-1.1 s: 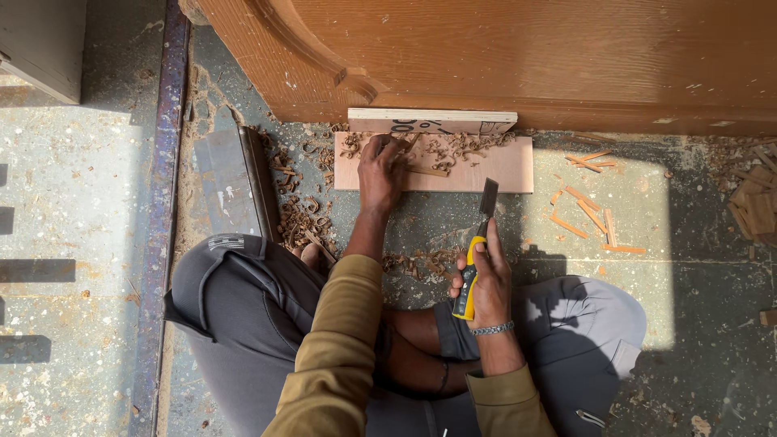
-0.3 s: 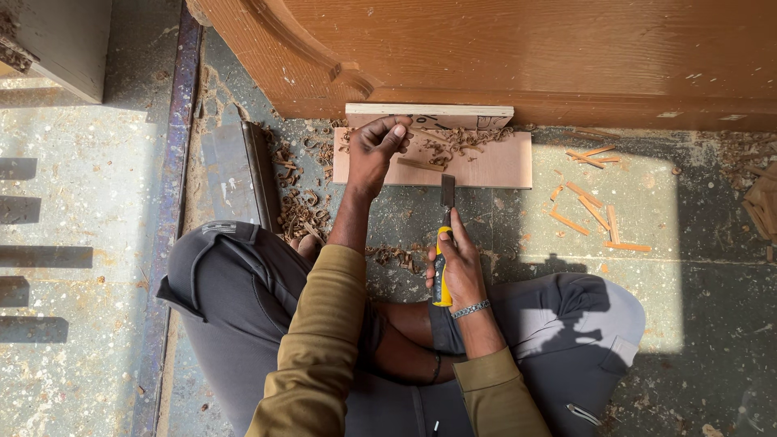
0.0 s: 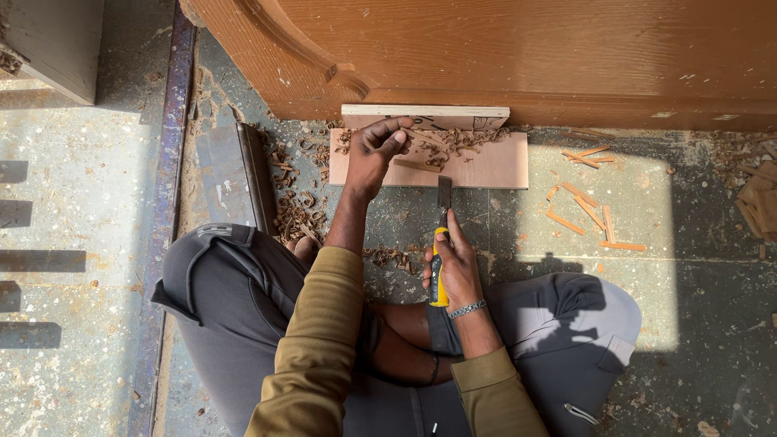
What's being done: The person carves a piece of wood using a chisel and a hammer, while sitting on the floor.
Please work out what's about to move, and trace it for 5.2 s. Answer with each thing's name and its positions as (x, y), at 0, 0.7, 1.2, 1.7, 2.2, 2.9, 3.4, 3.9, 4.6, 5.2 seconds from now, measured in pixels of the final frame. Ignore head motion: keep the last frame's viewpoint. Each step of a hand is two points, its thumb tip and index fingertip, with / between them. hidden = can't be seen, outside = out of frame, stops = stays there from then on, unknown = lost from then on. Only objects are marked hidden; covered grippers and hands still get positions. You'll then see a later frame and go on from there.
chisel with yellow and black handle: (441, 240) (439, 211) (434, 224) (452, 208) (440, 234) (456, 235) stops
thin wooden strip: (608, 223) (608, 223) (606, 209) (603, 193) (424, 177) (421, 191) (420, 197) (424, 192) (403, 145) (415, 147)
thin wooden strip: (590, 214) (590, 214) (586, 218) (582, 222) (421, 208) (406, 236) (415, 215) stops
thin shaved wooden strip: (406, 131) (522, 154) hidden hidden hidden hidden hidden hidden hidden hidden
left hand: (403, 134)/(409, 124) (534, 163)/(533, 145) (576, 226)/(588, 222) (593, 205)/(591, 198) (422, 176)/(429, 138) (422, 209)/(431, 189) (416, 195)/(422, 192) (414, 194)/(438, 170) (397, 153)/(397, 148) (424, 170)/(402, 161)
right hand: (437, 236)/(450, 209) (422, 238)/(436, 217) (422, 234)/(442, 208) (429, 236)/(461, 212) (434, 232)/(449, 203) (451, 233)/(466, 208) (452, 233)/(468, 207) (451, 233)/(467, 208) stops

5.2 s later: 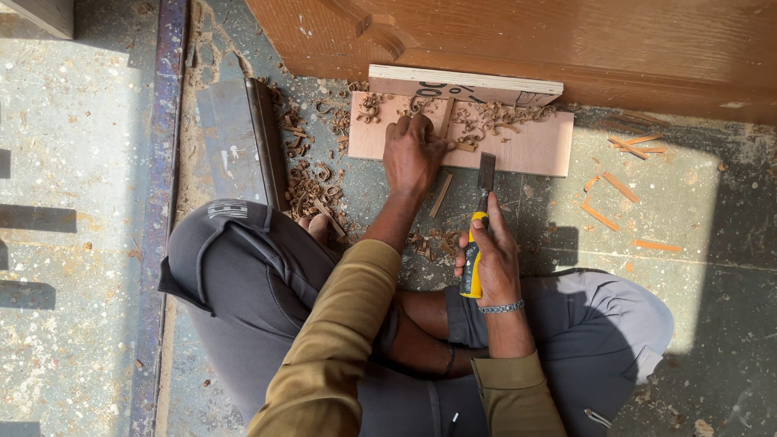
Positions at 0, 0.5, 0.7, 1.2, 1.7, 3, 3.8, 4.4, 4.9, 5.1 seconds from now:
chisel with yellow and black handle: (478, 223) (467, 218) (458, 213) (450, 199) (447, 200) (476, 195) (448, 211) (442, 173) (448, 210) (444, 204)
left hand: (452, 146)/(428, 133) (448, 150)/(426, 121) (449, 149)/(425, 117) (447, 151)/(421, 109) (440, 151)/(420, 113) (447, 134)/(438, 124) (440, 152)/(418, 112) stops
right hand: (475, 223)/(491, 194) (464, 221)/(478, 188) (456, 213)/(467, 181) (446, 199)/(461, 170) (440, 190)/(456, 161) (482, 190)/(494, 166) (444, 209)/(456, 180) (436, 177)/(454, 150) (442, 204)/(456, 176) (440, 199)/(455, 172)

